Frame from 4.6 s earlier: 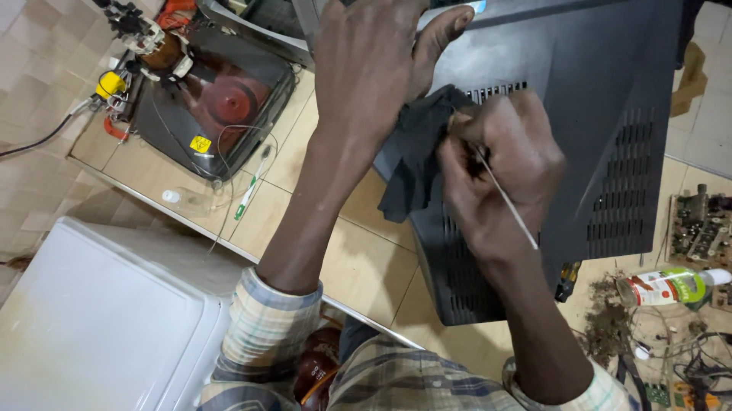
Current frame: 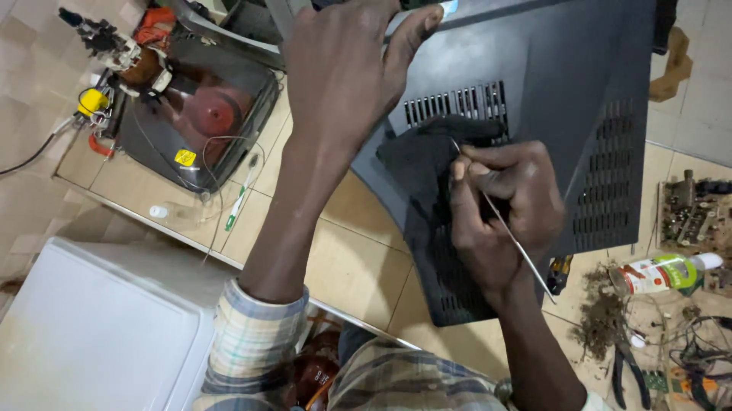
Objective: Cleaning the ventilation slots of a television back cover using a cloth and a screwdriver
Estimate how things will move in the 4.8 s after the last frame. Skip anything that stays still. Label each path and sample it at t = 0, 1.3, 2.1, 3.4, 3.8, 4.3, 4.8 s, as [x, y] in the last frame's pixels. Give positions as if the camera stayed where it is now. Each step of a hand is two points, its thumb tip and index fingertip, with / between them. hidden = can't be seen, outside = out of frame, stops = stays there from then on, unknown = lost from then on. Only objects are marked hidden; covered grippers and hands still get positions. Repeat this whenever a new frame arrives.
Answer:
black cleaning cloth: [426, 166] [432, 136] [424, 151] [434, 175] [434, 177] [424, 177] [436, 181]
thin metal screwdriver shaft: [503, 221] [539, 181] [521, 169] [552, 200] [526, 204] [500, 197] [510, 229]
left hand: [435, 10]/[403, 8] [440, 8]/[385, 32] stops
right hand: [465, 153]/[474, 166] [482, 104]/[485, 136] [464, 119]/[472, 132] [484, 146]/[506, 168] [480, 140]/[483, 164] [459, 124]/[458, 166] [470, 161]/[468, 182]

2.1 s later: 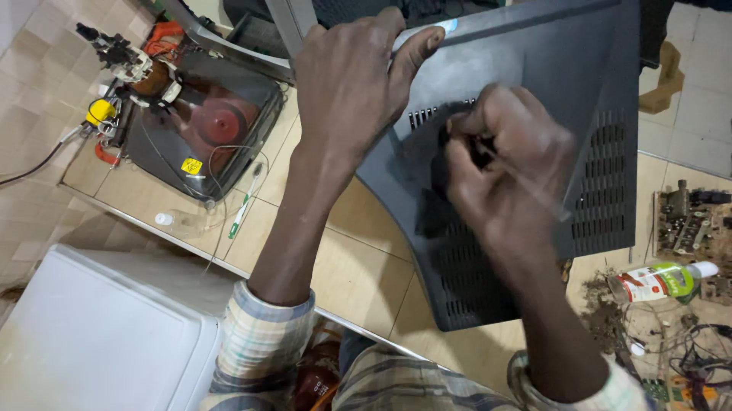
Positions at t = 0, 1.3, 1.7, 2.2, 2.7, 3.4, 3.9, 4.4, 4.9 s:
black cleaning cloth: [428, 160] [436, 182] [437, 184] [428, 183] [438, 188] [446, 195] [448, 206] [446, 191] [442, 187]
thin metal screwdriver shaft: [517, 175] [546, 204] [523, 207] [499, 201] [508, 232] [548, 228] [516, 226] [506, 213] [508, 217]
right hand: [464, 130]/[471, 142] [482, 155]/[503, 175] [479, 149]/[482, 171] [460, 135]/[459, 172] [470, 169]/[468, 188] [499, 180]/[518, 195] [483, 187]/[492, 184] [478, 168]/[486, 178] [482, 156]/[493, 200]

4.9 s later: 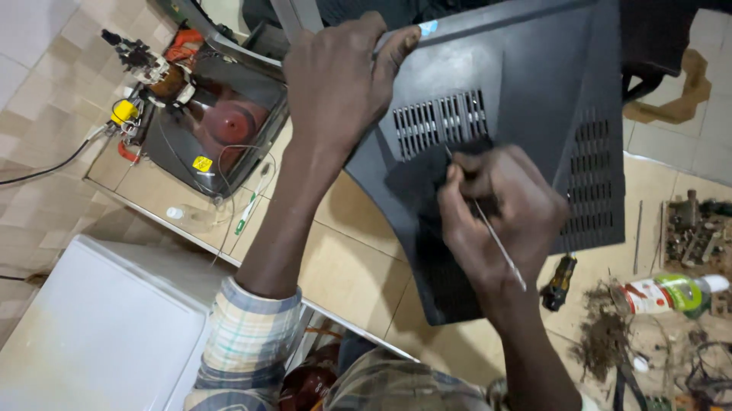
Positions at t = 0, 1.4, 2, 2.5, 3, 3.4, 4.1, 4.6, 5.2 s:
black cleaning cloth: [421, 188] [415, 161] [422, 187] [429, 180] [426, 196] [439, 228] [453, 236] [455, 257] [447, 251]
thin metal screwdriver shaft: [485, 219] [483, 179] [492, 211] [514, 176] [495, 215] [521, 228] [540, 238] [573, 251] [614, 240]
left hand: [416, 38]/[373, 58] [417, 40]/[369, 62] [415, 44]/[373, 66] [414, 48]/[368, 69] [414, 45]/[371, 69] [411, 41]/[386, 53] [416, 212]/[392, 192] [445, 266]/[430, 260] [442, 239]/[433, 220]
right hand: [461, 158]/[470, 202] [452, 127]/[459, 165] [458, 155]/[476, 194] [458, 140]/[476, 166] [461, 169]/[481, 206] [473, 191]/[498, 218] [487, 201]/[518, 226] [522, 212]/[560, 235] [568, 201]/[607, 230]

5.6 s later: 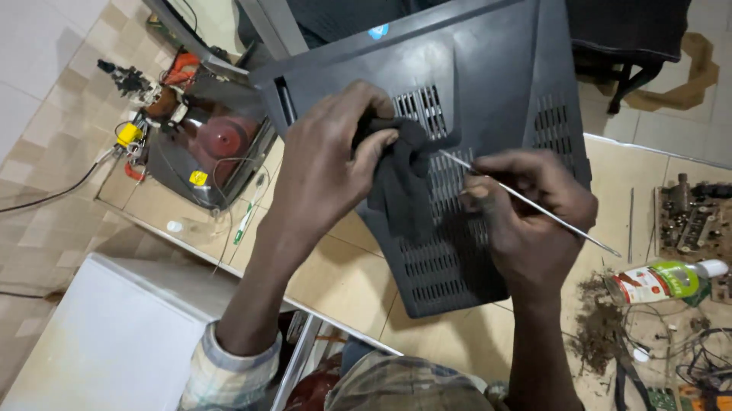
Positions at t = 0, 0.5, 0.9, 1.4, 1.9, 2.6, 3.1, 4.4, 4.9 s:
black cleaning cloth: [401, 171] [405, 190] [392, 184] [382, 173] [387, 176] [383, 166] [378, 166] [384, 151] [402, 210]
thin metal screwdriver shaft: [530, 203] [523, 130] [488, 158] [460, 176] [464, 208] [465, 200] [457, 187] [462, 171] [514, 209]
dark grey television back cover: [452, 144] [452, 144] [452, 144] [466, 143] [466, 142] [465, 138] [466, 143] [463, 144] [457, 161]
left hand: [393, 134]/[388, 121] [372, 168]/[399, 141] [377, 65]/[369, 41] [418, 30]/[390, 28] [417, 27]/[394, 14] [420, 28]/[393, 15] [418, 28]/[385, 38] [419, 32]/[390, 29] [420, 42]/[399, 44]
right hand: [482, 170]/[488, 164] [453, 134]/[463, 130] [430, 143]/[434, 140] [420, 138]/[421, 147] [430, 160]/[435, 168] [442, 149]/[436, 141] [415, 144]/[418, 155] [425, 133]/[421, 144] [463, 169]/[474, 185]

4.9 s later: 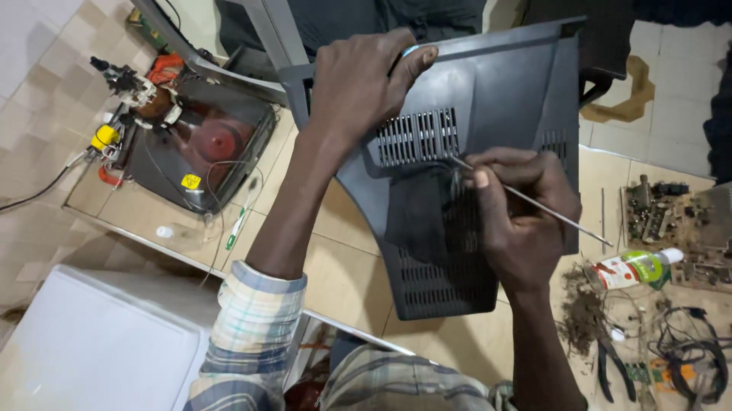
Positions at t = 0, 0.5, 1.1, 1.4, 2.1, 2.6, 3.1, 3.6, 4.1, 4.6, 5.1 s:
black cleaning cloth: [426, 208] [423, 244] [427, 190] [432, 191] [432, 178] [421, 168] [419, 172] [426, 193] [428, 192] [418, 176] [427, 198]
thin metal screwdriver shaft: [532, 202] [482, 247] [494, 181] [508, 161] [517, 161] [480, 152] [486, 133] [489, 171] [529, 169] [479, 151] [492, 182]
left hand: [434, 56]/[408, 58] [434, 53]/[408, 62] [446, 79]/[420, 53] [440, 169]/[438, 39] [444, 160]/[441, 45] [441, 162]/[443, 51] [441, 172]/[443, 50] [433, 114]/[437, 55] [435, 110]/[434, 51] [427, 100]/[435, 54] [432, 100]/[437, 56]
right hand: [483, 168]/[494, 182] [438, 230]/[437, 234] [458, 157]/[466, 161] [467, 140]/[477, 149] [470, 134]/[468, 137] [440, 121]/[443, 131] [439, 120]/[446, 129] [450, 150]/[459, 156] [470, 146]/[484, 161] [438, 127]/[447, 136] [458, 156]/[470, 168]

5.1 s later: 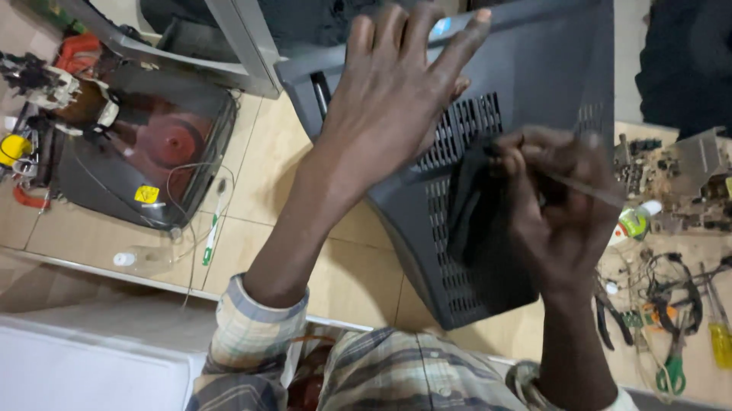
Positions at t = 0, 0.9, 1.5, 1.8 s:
black cleaning cloth: [475, 200] [483, 194] [473, 170] [476, 172]
thin metal screwdriver shaft: [560, 178] [572, 159] [591, 158] [591, 155]
left hand: [461, 75]/[477, 17] [454, 72]/[470, 20] [467, 84]/[471, 13] [481, 134]/[472, 15]
right hand: [511, 148]/[530, 163] [517, 133]/[532, 149] [523, 125]/[529, 140] [518, 126]/[533, 137]

